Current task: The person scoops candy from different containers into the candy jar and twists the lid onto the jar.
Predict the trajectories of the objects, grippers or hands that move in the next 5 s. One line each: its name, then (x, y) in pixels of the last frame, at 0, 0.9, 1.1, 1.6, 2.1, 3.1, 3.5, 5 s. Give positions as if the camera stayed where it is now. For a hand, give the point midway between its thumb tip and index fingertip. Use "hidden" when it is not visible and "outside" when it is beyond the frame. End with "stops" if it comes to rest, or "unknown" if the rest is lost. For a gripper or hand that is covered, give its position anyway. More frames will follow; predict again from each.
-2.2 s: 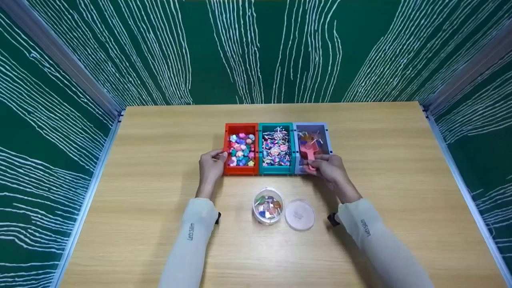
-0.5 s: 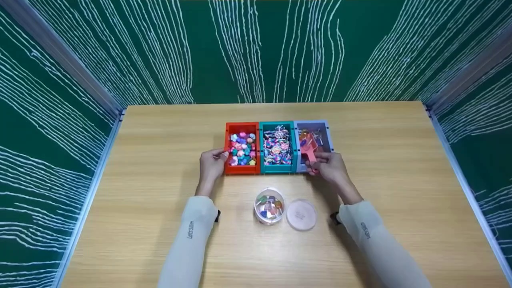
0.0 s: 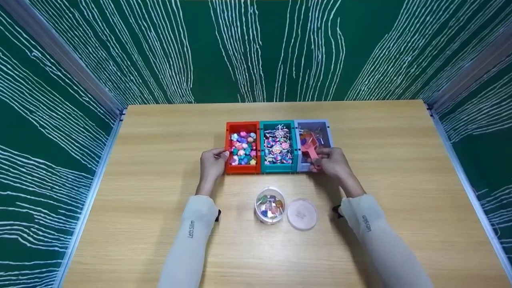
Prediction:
pink plastic scoop: (310, 149) (312, 144) (313, 146) (317, 148) (320, 151) (324, 155) (324, 159) (295, 207)
scoopful of translucent lollipop candies: hidden (305, 140) (305, 141) (308, 143) (311, 145) (314, 149) (315, 152) (283, 205)
left hand: (237, 149) (237, 149) (237, 149) (238, 149) (235, 149) (278, 198) (283, 201) (283, 201)
right hand: (324, 154) (329, 155) (329, 157) (334, 161) (336, 164) (341, 169) (342, 174) (323, 216)

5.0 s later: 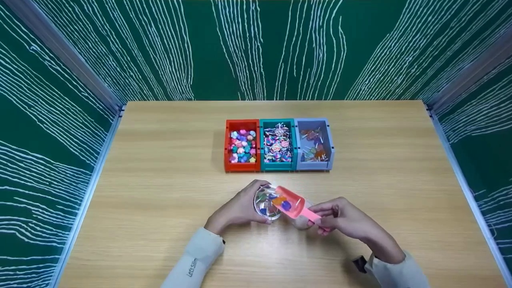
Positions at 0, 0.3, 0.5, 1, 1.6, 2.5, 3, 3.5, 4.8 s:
pink plastic scoop: (294, 206) (293, 206) (291, 206) (292, 206) (297, 194) (299, 180) (290, 165) (286, 163) (283, 160)
left hand: (282, 200) (282, 200) (283, 200) (282, 200) (282, 200) (263, 169) (237, 146) stops
right hand: (322, 215) (320, 214) (319, 214) (319, 211) (327, 204) (324, 194) (310, 178) (305, 175) (297, 166)

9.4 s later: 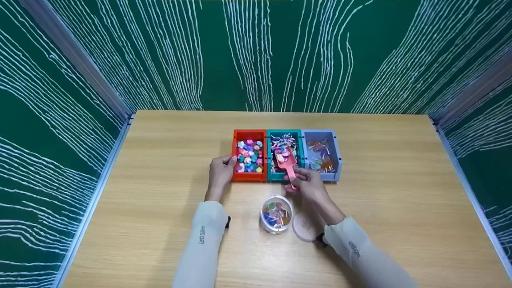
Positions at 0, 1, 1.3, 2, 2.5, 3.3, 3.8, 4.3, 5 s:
pink plastic scoop: (287, 162) (296, 165) (299, 168) (307, 195) (301, 217) (296, 220) (297, 216) (302, 211) (310, 188)
scoopful of swirl lollipop candies: (282, 155) (290, 157) (293, 160) (299, 186) (291, 208) (285, 213) (282, 213) (273, 213) (273, 213)
left hand: (246, 155) (245, 155) (245, 156) (283, 202) (289, 211) (288, 211) (288, 211) (288, 212) (247, 163)
right hand: (304, 171) (313, 176) (316, 181) (329, 209) (326, 231) (322, 233) (326, 227) (337, 215) (335, 202)

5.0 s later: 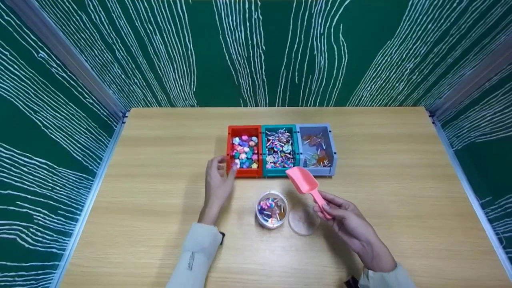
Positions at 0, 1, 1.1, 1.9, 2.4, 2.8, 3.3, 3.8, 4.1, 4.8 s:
pink plastic scoop: (305, 183) (285, 168) (285, 167) (278, 159) (277, 155) stops
right hand: (329, 197) (302, 177) (300, 176) (292, 161) stops

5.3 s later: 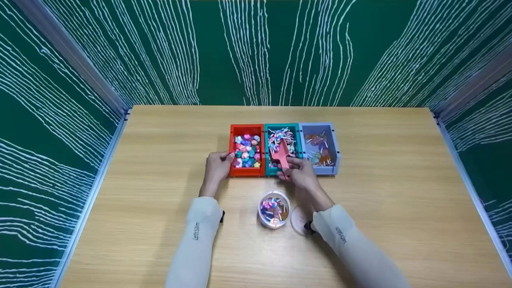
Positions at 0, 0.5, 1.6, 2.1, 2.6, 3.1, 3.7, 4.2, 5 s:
pink plastic scoop: (280, 153) (281, 151) (283, 151) (289, 156) (297, 167) (302, 177) (301, 195) (299, 205) (290, 213)
scoopful of swirl lollipop candies: hidden (275, 146) (278, 146) (282, 151) (289, 160) (294, 171) (291, 189) (288, 200) (282, 209)
left hand: (244, 152) (243, 152) (243, 152) (243, 151) (241, 152) (240, 157) (277, 197) (286, 208) (286, 208)
right hand: (295, 162) (296, 163) (299, 163) (306, 169) (316, 180) (323, 192) (323, 209) (323, 220) (319, 226)

